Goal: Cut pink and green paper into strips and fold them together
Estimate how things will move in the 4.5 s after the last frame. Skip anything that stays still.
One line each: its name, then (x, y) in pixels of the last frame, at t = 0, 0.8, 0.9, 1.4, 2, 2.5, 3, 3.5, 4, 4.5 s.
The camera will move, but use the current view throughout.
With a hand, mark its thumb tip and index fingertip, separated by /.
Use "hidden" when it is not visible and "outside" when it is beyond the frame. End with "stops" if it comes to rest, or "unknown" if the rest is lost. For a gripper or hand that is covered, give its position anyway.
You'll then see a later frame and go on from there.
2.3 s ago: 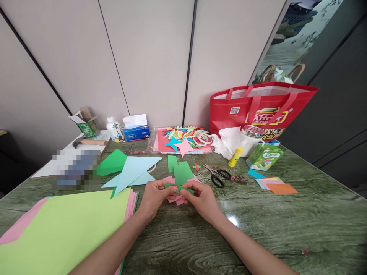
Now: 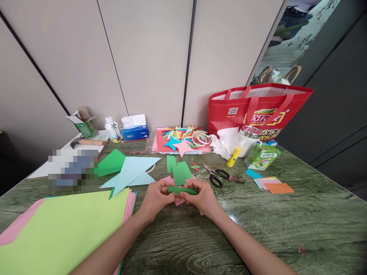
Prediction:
green paper strip: (181, 190) (178, 188) (178, 188) (177, 189) (176, 189) (177, 190) (178, 191) (174, 189) (180, 222) (177, 218)
pink paper strip: hidden hidden hidden hidden hidden hidden hidden (200, 196) (195, 200) (190, 203)
left hand: (180, 195)/(179, 191) (181, 191)/(177, 190) (181, 193)/(177, 191) (182, 195)/(182, 199) (180, 195)/(180, 200) (179, 196)/(181, 204) (179, 197)/(178, 206) (177, 192)/(176, 203) (184, 218)/(180, 218) (177, 191)/(171, 201)
right hand: (180, 195)/(184, 194) (181, 191)/(182, 185) (182, 191)/(184, 182) (180, 193)/(182, 182) (180, 192)/(182, 182) (179, 194)/(181, 186) (182, 196)/(181, 187) (197, 174)/(198, 170) (181, 196)/(175, 188) (185, 191)/(178, 185)

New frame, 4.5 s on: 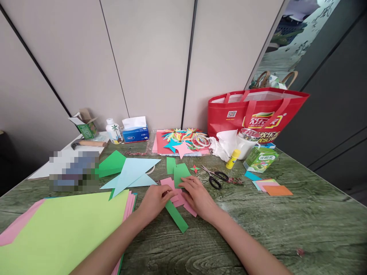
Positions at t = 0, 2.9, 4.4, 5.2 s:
green paper strip: (179, 176) (182, 180) (174, 186) (178, 187)
left hand: (177, 192)/(171, 202) (175, 200)/(180, 197) (179, 192)/(175, 182) (176, 189)/(176, 186)
right hand: (184, 192)/(177, 187) (186, 185)/(184, 181) (181, 192)/(181, 188) (181, 190)/(181, 188)

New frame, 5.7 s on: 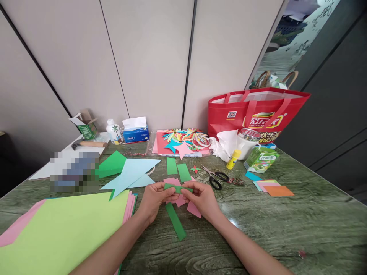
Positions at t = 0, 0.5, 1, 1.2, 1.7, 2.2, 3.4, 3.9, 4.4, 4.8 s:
left hand: (177, 189)/(176, 189) (177, 190)/(176, 191) (177, 189)/(175, 191) (177, 189)/(174, 191) (178, 190)/(175, 192) (178, 190)/(176, 193) (180, 195)/(176, 188) (180, 197)/(176, 192) (174, 195)/(176, 180) (176, 189)/(173, 177)

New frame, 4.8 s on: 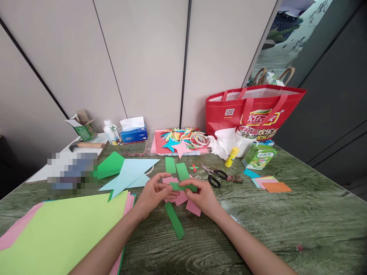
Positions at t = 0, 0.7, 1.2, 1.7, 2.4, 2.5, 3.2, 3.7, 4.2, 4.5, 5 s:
green paper strip: (181, 187) (179, 222) (176, 212) stops
green paper strip: (182, 171) (182, 172) (173, 176) (167, 180) (171, 187) (170, 186) (174, 187) stops
left hand: (174, 188)/(171, 177) (178, 197)/(175, 208) (173, 185)/(174, 179) (172, 186)/(171, 173) (177, 194)/(174, 182) (177, 194)/(174, 181) (176, 190)/(174, 182) (174, 188)/(174, 182) (173, 188)/(174, 184) (173, 187)/(174, 186) (173, 188)/(174, 187)
right hand: (187, 190)/(179, 188) (191, 190)/(180, 183) (189, 188)/(178, 180) (180, 195)/(183, 189) (176, 199)/(183, 199) (176, 198)/(182, 198) (176, 197)/(175, 186) (178, 193)/(175, 190) (178, 191)/(177, 192) stops

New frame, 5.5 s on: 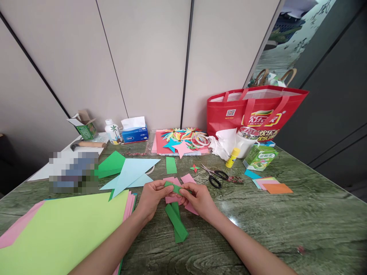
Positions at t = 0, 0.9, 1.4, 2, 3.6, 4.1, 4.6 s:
left hand: (175, 188)/(175, 187) (176, 188)/(174, 188) (176, 189)/(175, 190) (175, 188)/(173, 188) (176, 197)/(171, 182) (178, 194)/(174, 175) (179, 197)/(179, 196)
right hand: (180, 190)/(179, 196) (179, 192)/(179, 193) (178, 194)/(179, 195) (181, 194)/(177, 192) (184, 196)/(175, 187) (183, 193)/(179, 186) (179, 194)/(182, 187)

